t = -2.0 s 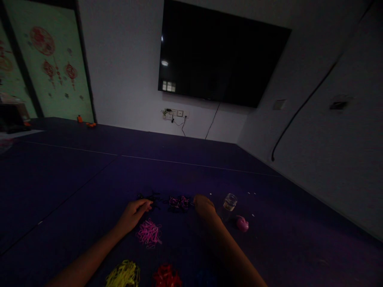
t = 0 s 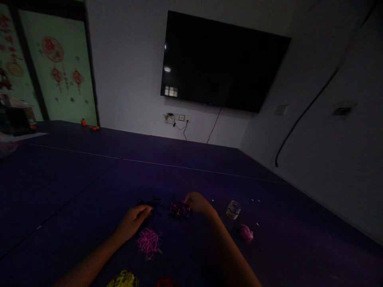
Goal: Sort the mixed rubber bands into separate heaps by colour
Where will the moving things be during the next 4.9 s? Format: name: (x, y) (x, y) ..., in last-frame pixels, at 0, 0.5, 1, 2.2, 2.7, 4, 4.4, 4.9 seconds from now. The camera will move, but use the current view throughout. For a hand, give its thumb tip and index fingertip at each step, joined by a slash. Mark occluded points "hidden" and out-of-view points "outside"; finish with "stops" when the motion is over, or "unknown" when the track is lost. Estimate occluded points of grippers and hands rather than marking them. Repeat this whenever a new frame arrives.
right hand: (189, 203)/(185, 206) (183, 195)/(178, 195) (174, 199)/(172, 200) (184, 205)/(177, 204) (177, 209)/(175, 209) (172, 207)/(172, 207) (177, 200)/(176, 202) (180, 206)/(177, 206)

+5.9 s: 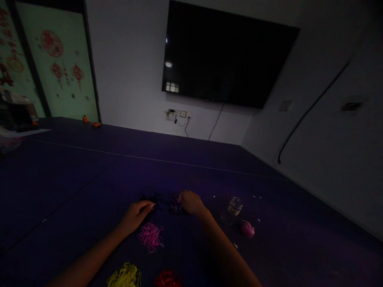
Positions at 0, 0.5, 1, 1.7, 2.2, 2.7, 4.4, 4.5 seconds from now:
small bunch of pink rubber bands: (179, 200) (164, 216) hidden hidden hidden hidden hidden hidden
right hand: (184, 202)/(178, 203) (165, 217)/(163, 221) (168, 209)/(162, 208) (178, 198)/(177, 200) (178, 199)/(176, 199) (180, 193)/(176, 195) (174, 205)/(169, 206) (175, 204)/(174, 205)

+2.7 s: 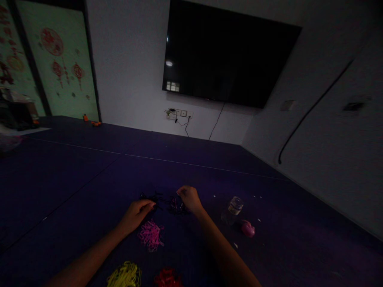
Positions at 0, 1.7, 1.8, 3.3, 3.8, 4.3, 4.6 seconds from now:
right hand: (180, 193)/(176, 194) (174, 204)/(169, 205) (175, 204)/(174, 205) (176, 206)/(176, 206) (175, 203)/(173, 203) stops

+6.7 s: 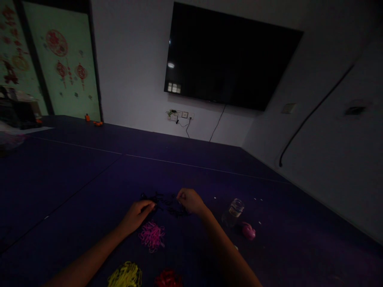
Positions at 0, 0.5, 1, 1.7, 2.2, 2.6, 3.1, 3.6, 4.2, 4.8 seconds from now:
right hand: (180, 200)/(177, 200) (156, 229)/(154, 229) (184, 209)/(187, 211) (182, 201)/(178, 204) (185, 209)/(182, 209) (181, 201)/(179, 204) (182, 208)/(180, 210) (182, 207)/(182, 208) (184, 203)/(182, 204) (181, 210)/(180, 210)

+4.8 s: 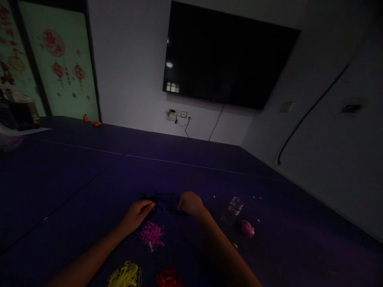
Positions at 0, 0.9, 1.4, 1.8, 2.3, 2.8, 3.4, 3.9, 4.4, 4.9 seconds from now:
small bunch of pink rubber bands: (178, 207) (160, 227) hidden hidden hidden hidden hidden hidden hidden hidden
right hand: (181, 209)/(179, 209) (160, 229)/(159, 229) (194, 207)/(192, 207) (191, 211)/(190, 209) (194, 199)/(191, 200) (196, 204)/(192, 202) (192, 208)/(189, 204) (191, 205)/(186, 201) (192, 203)/(189, 204) (193, 204)/(190, 206)

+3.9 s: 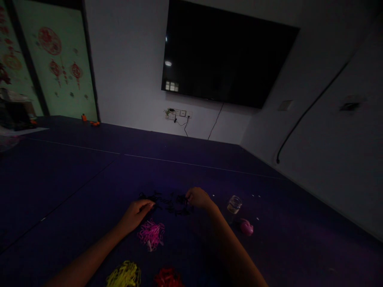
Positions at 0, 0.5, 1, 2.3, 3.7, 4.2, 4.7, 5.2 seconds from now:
small bunch of pink rubber bands: (188, 200) (189, 203) (189, 203) (188, 204) (189, 198) (162, 224) hidden hidden

